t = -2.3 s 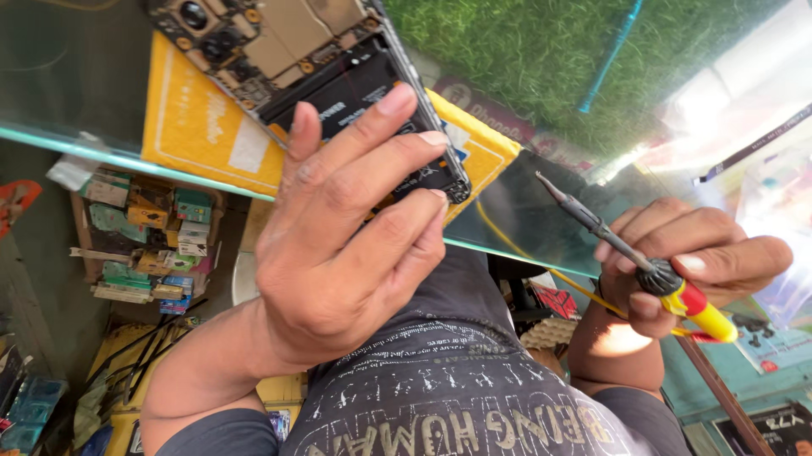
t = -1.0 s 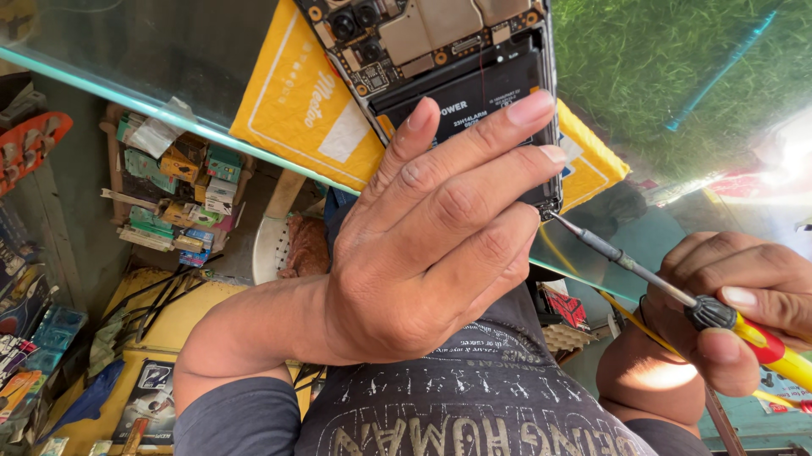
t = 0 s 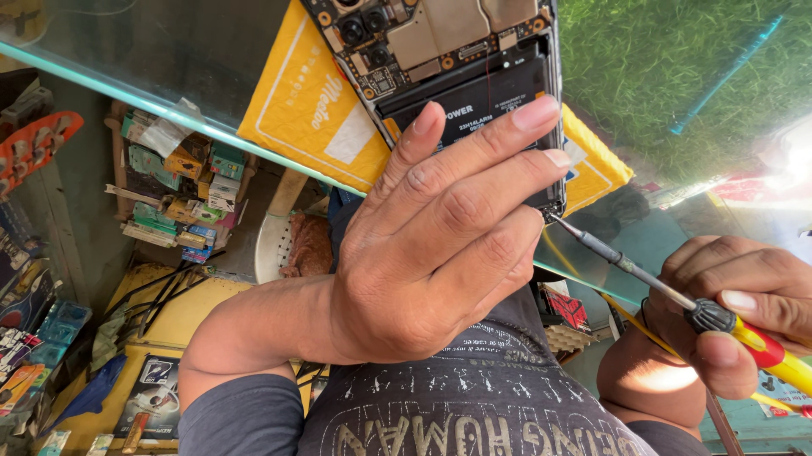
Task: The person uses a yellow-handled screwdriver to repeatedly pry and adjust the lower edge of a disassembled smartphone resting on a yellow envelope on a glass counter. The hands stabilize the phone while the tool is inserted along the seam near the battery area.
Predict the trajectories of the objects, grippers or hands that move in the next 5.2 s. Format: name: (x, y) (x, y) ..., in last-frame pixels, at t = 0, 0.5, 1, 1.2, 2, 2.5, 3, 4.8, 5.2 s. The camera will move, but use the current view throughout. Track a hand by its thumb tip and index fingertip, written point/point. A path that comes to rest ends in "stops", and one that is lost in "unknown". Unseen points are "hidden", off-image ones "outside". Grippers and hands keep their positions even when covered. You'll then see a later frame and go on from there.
yellow and red handled soldering iron: (705, 313) (702, 310) (699, 310) (703, 313) (765, 290) (768, 291) (770, 288) (760, 290) (761, 295)
right hand: (722, 335)/(751, 295) (716, 331)/(738, 297) (710, 330)/(720, 311) (717, 335)/(741, 292) (779, 294)/(778, 275) (777, 313)/(783, 284) (777, 311)/(781, 266) (766, 324)/(780, 265) (764, 325)/(789, 265)

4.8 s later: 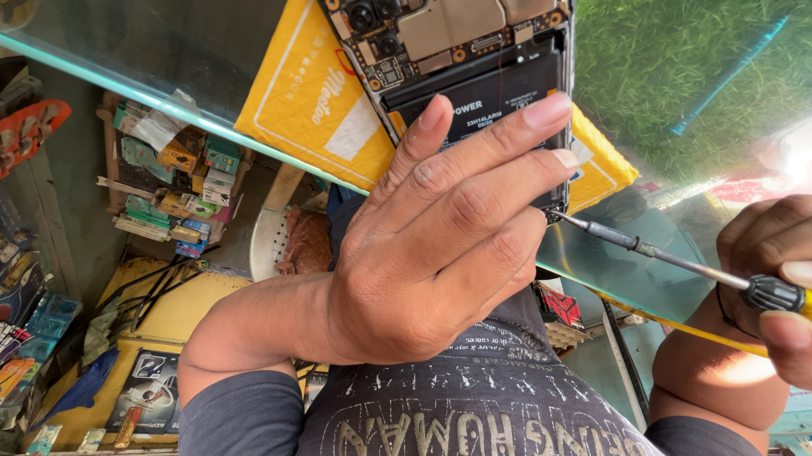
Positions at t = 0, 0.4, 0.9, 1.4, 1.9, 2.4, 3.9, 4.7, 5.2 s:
yellow and red handled soldering iron: (760, 290) (762, 295) (790, 301) (792, 300) (755, 297) (747, 287) (753, 280) (767, 283) (755, 285)
opened smartphone with exposed battery: (466, 84) (463, 77) (472, 87) (500, 120) (532, 122) (541, 109) (536, 97) (535, 99) (527, 104)
left hand: (517, 214)/(515, 228) (516, 210)/(514, 224) (516, 218)/(516, 229) (517, 243)/(515, 245) (516, 240)/(517, 240) (519, 239)/(521, 233) (513, 237)/(511, 235) (509, 238)/(512, 236) (510, 236)/(509, 244)
right hand: (765, 324)/(781, 265) (763, 325)/(791, 266) (767, 335)/(796, 310) (761, 324)/(786, 295) (725, 306)/(782, 294) (718, 295)/(780, 292) (726, 296)/(785, 274) (740, 297)/(797, 281) (730, 304)/(784, 279)

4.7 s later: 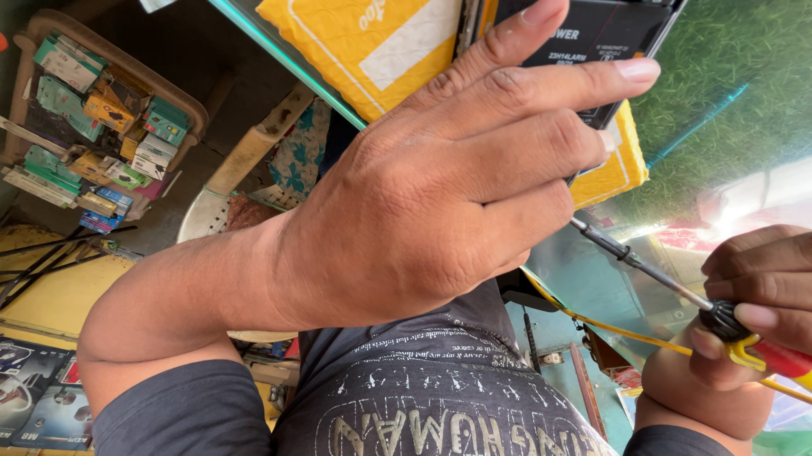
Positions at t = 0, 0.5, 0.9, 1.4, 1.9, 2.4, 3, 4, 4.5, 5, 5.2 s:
yellow and red handled soldering iron: (721, 317) (711, 317) (713, 317) (710, 316) (707, 318) stops
opened smartphone with exposed battery: (584, 24) (574, 29) (576, 27) (574, 31) (569, 39) stops
left hand: (513, 206)/(516, 204) (514, 203)/(512, 212) (508, 208)/(512, 209) (523, 207)/(511, 213) (511, 215)/(506, 220) (518, 216)/(503, 221) (508, 216)/(500, 223) (520, 214)/(504, 223) (508, 214)/(506, 220) (520, 197)/(523, 213) (517, 198)/(526, 213)
right hand: (692, 330)/(752, 316) (683, 336)/(743, 312) (687, 333)/(744, 314) (684, 333)/(741, 316) (680, 335)/(734, 317) stops

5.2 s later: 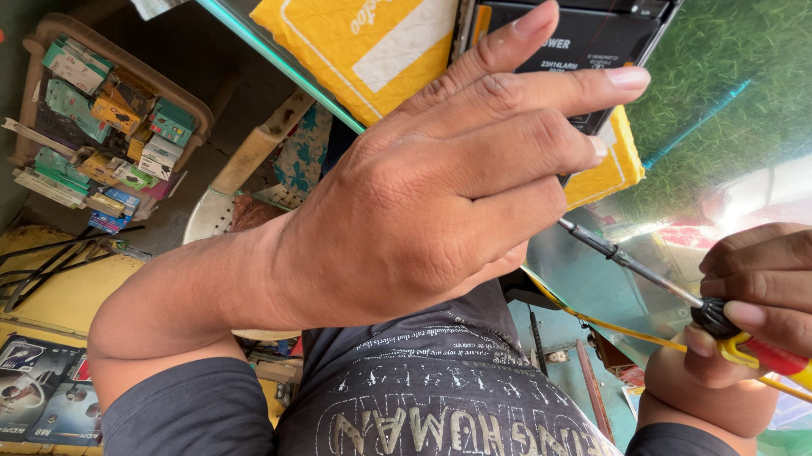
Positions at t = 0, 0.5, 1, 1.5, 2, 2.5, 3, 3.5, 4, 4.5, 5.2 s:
yellow and red handled soldering iron: (710, 314) (720, 322) (717, 317) (722, 308) (718, 306) (720, 307) (750, 318) (777, 272) (555, 270) (473, 262) (478, 263)
opened smartphone with exposed battery: (574, 28) (569, 35) (563, 42) (571, 43) (570, 45) (569, 41) (566, 40) (495, 54) (405, 7) outside outside
left hand: (524, 190)/(533, 204) (511, 199)/(528, 206) (518, 201)/(522, 209) (502, 201)/(529, 207) (503, 197)/(527, 208) (511, 196)/(525, 207) (508, 199)/(526, 209) (506, 202)/(505, 202) (474, 142)/(483, 131) (456, 129)/(461, 129) (459, 132)/(466, 127)
right hand: (685, 334)/(740, 311) (699, 353)/(746, 314) (705, 347)/(742, 307) (715, 328)/(753, 284) (712, 328)/(749, 284) (715, 326)/(753, 283) (747, 346)/(767, 295) (785, 306)/(744, 258) (536, 282)/(586, 271) (449, 262)/(498, 269) (454, 262)/(500, 271)

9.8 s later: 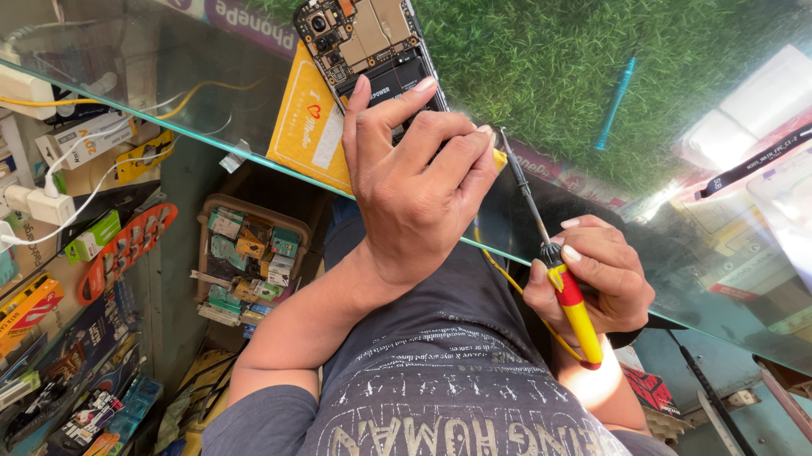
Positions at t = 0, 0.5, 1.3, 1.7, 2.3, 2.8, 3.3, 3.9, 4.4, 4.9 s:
yellow and red handled soldering iron: (551, 252) (549, 251) (555, 251) (568, 254) (562, 248) stops
right hand: (530, 261)/(573, 252) (529, 261)/(572, 252) (539, 262)/(578, 250) (553, 265)/(595, 253) (548, 258)/(587, 247) (547, 259)/(586, 248) (546, 260)/(588, 250) (549, 260)/(592, 252) (547, 259)/(587, 250) (543, 260)/(584, 251)

